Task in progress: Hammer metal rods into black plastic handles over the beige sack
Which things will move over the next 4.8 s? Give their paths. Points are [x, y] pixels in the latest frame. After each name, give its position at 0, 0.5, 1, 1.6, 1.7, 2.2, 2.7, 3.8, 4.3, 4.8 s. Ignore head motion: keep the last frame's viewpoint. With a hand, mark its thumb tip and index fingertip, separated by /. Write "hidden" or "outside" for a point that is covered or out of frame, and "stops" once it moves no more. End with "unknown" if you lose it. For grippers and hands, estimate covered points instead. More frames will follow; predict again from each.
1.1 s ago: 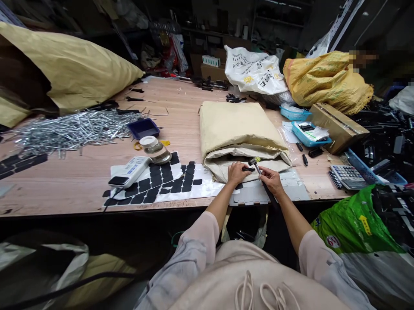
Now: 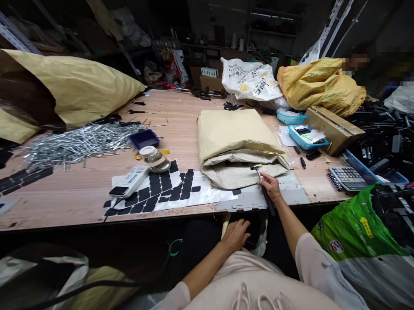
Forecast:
black plastic handle: hidden hidden [239, 169] [244, 175] [245, 174] [245, 175] [245, 176] hidden hidden hidden
left hand: [250, 236]/[252, 229] [244, 168]/[245, 167] [239, 171]/[239, 169] [245, 177]/[245, 173] [245, 177]/[245, 173] [244, 176]/[245, 173] [244, 176]/[245, 173] [252, 199]/[251, 202] [238, 166]/[237, 166] [245, 176]/[245, 173]

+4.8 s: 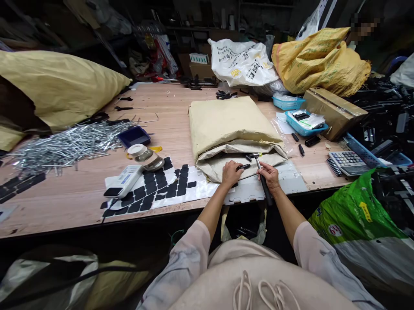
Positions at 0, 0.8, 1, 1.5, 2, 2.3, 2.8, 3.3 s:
black plastic handle: [243, 167] [244, 166] [242, 166] [249, 188] hidden hidden hidden hidden
black plastic handle: hidden hidden hidden [248, 158] [248, 158] [248, 155] [242, 165] [240, 165]
left hand: [241, 168]/[242, 165] [243, 169]/[244, 166] [243, 168]/[244, 166] [248, 192]/[248, 187] [249, 178]/[249, 182] [248, 155]/[242, 155] [242, 168]/[242, 165] [243, 167]/[242, 165]
right hand: [259, 169]/[257, 162] [255, 175]/[253, 166] [253, 176]/[251, 168] [259, 170]/[257, 162] [259, 170]/[257, 162] [260, 168]/[259, 161] [256, 172]/[255, 164] [252, 175]/[251, 166]

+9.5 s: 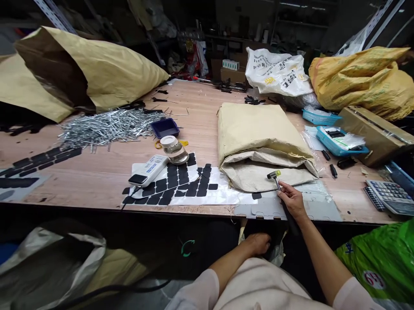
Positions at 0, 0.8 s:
small hammer with yellow tip and black grip: [284, 201] [294, 201]
right hand: [278, 191]/[277, 181] [288, 189]/[287, 179]

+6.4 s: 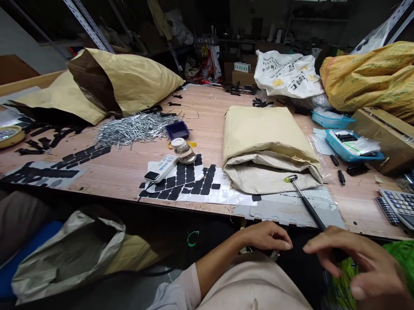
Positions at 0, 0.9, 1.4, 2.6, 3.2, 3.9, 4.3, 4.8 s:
left hand: [291, 249]/[293, 249] [264, 141]/[259, 134] [262, 145]/[259, 135] [263, 144]/[259, 135] [263, 144]/[260, 135] [255, 139]/[253, 142] [258, 132]/[254, 139] [255, 135]/[253, 140]
right hand: outside/[311, 260] [296, 204]/[280, 191] [279, 148]/[282, 141] [283, 148]/[283, 140] [283, 149]/[283, 140] [278, 150]/[277, 141] [275, 119]/[275, 124] [263, 103]/[261, 101]

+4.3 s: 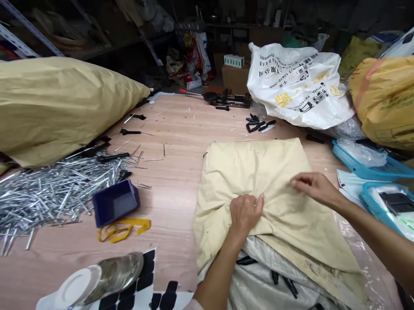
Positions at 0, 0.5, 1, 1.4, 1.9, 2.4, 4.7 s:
bunch of black plastic handles: [259, 124] [259, 124] [259, 124] [250, 126] [252, 126] [252, 126] hidden
left hand: [259, 196]/[254, 207] [256, 201]/[253, 211] [253, 202]/[249, 209] [256, 200]/[248, 210] [253, 202]/[248, 209] [254, 202]/[249, 208] [249, 197]/[248, 207]
right hand: [290, 183]/[288, 186] [264, 126]/[261, 121] [263, 124]/[263, 122] [239, 124]/[245, 118] [243, 126]/[247, 123] [243, 129]/[246, 124] unknown

